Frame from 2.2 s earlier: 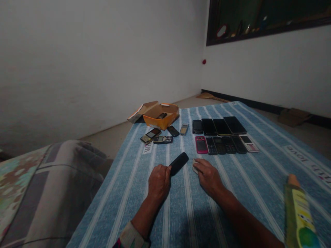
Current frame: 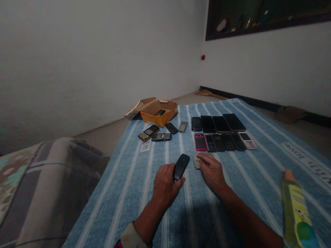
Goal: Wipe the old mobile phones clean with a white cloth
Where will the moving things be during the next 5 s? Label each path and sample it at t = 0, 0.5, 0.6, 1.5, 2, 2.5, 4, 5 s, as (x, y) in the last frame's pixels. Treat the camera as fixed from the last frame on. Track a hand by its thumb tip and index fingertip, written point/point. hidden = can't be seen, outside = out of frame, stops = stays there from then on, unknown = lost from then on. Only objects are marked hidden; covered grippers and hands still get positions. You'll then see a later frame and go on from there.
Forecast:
black rounded mobile phone: (180, 167) (183, 174) (185, 173) (188, 170) (183, 172) (183, 170) (181, 169) (180, 169)
small white cloth: (197, 163) (189, 162) (193, 160) (186, 170) (188, 165) (181, 171) (189, 163) (187, 163)
left hand: (181, 176)/(177, 166) (182, 181)/(179, 162) (182, 182)/(179, 162) (180, 181)/(178, 162) (180, 184)/(174, 160) (177, 181)/(171, 158) (176, 179)/(173, 159) (177, 179)/(174, 161)
right hand: (201, 161)/(195, 156) (194, 174)/(183, 168) (199, 171)/(186, 164) (184, 183)/(176, 178) (187, 179)/(177, 176) (179, 184)/(172, 185) (184, 176)/(178, 172) (182, 176)/(177, 176)

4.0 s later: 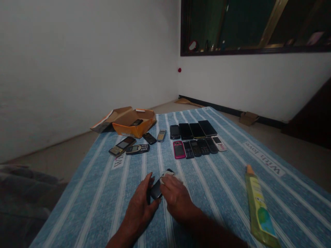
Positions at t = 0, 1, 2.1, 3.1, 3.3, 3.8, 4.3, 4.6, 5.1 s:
small white cloth: (169, 176) (166, 177) (162, 178) (167, 177) (168, 178) (164, 184) (162, 183) (164, 179) (162, 184)
left hand: (156, 197)/(152, 174) (156, 196)/(153, 176) (157, 197)/(155, 178) (156, 198)/(156, 179) (156, 198)/(156, 180) (158, 197)/(158, 183) stops
right hand: (164, 191)/(157, 189) (161, 192)/(156, 193) (158, 192)/(153, 194) (166, 192)/(158, 189) (166, 194)/(159, 189) (159, 201)/(153, 198) (159, 199)/(152, 195) (163, 195)/(155, 189) (161, 196)/(153, 190)

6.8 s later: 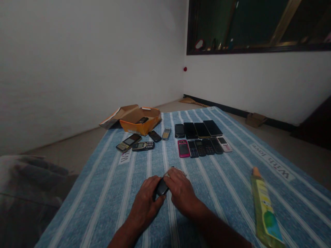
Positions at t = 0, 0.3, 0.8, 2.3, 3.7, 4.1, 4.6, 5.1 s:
small white cloth: (173, 172) (173, 173) (172, 174) (167, 184) stops
right hand: (170, 184)/(162, 181) (172, 187)/(162, 181) (170, 187)/(161, 182) (161, 200)/(157, 196) (163, 200)/(157, 199) stops

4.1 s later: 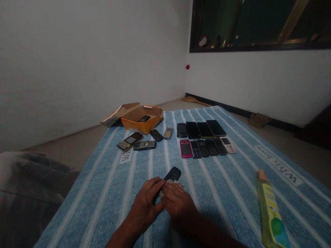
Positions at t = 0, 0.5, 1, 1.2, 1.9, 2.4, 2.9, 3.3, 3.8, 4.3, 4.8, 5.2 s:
small white cloth: (169, 185) (169, 184) (169, 184) (168, 183) (169, 182) (168, 184) (170, 179) (173, 178) (172, 173) (170, 182) stops
right hand: (163, 202)/(158, 199) (162, 201)/(157, 197) (162, 200)/(157, 200) (161, 199)/(155, 199) (162, 199)/(155, 195) (167, 199)/(161, 197) (170, 190)/(164, 187) (162, 195)/(155, 194) (174, 182)/(166, 178) (162, 199)/(157, 198) (164, 200)/(157, 202) (164, 200)/(159, 203)

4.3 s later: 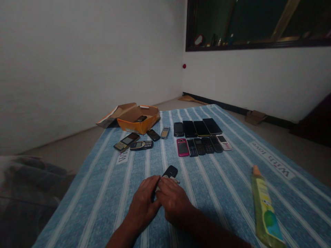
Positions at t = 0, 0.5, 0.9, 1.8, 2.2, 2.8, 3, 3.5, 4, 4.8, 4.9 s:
black rounded mobile phone: (167, 178) (166, 179) (166, 179) (166, 180) (166, 179) (164, 184) stops
small white cloth: (167, 180) (166, 182) (166, 182) (165, 184) (164, 184) (179, 174) hidden hidden hidden (166, 179) (166, 179)
black and silver keypad phone: (192, 147) (192, 147) (192, 147) (192, 147) (192, 147) (192, 147) (192, 147) (192, 149) (193, 150) (159, 156) (159, 157)
left hand: (162, 193)/(161, 178) (160, 196)/(162, 179) (162, 196)/(163, 180) (163, 197)/(163, 180) (163, 197)/(163, 180) (169, 172)/(172, 161) (185, 161)/(186, 148) (192, 160)/(194, 140) (193, 161)/(197, 140) (155, 152)/(158, 151) (153, 154)/(156, 152)
right hand: (159, 197)/(154, 197) (161, 199)/(154, 201) (161, 199)/(156, 202) (162, 198)/(156, 200) (164, 196)/(158, 196) (166, 187)/(158, 180) (166, 189)/(159, 186) (166, 191)/(162, 190) (166, 189)/(159, 188) (170, 187)/(160, 187) (170, 187)/(160, 187)

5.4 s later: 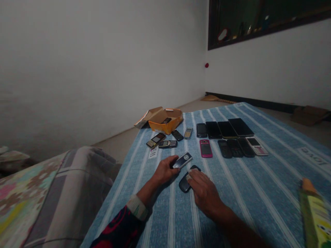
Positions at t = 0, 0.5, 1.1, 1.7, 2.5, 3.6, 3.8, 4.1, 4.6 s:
small white cloth: (190, 176) (190, 177) (190, 176) (190, 177) (188, 178) (184, 181) stops
black and silver keypad phone: (182, 161) (182, 163) (181, 163) (182, 162) (182, 162) (181, 162) (180, 161) (176, 159) (174, 160)
left hand: (180, 170)/(180, 158) (180, 175)/(175, 154) (180, 174)/(175, 154) (179, 174)/(175, 154) (180, 173)/(175, 154) (178, 171)/(175, 156) (176, 167)/(175, 158) (170, 163)/(171, 158) (174, 166)/(171, 158)
right hand: (196, 184)/(185, 181) (196, 187)/(185, 183) (196, 187)/(186, 183) (196, 188)/(186, 183) (194, 190)/(184, 185) (191, 192)/(180, 188) stops

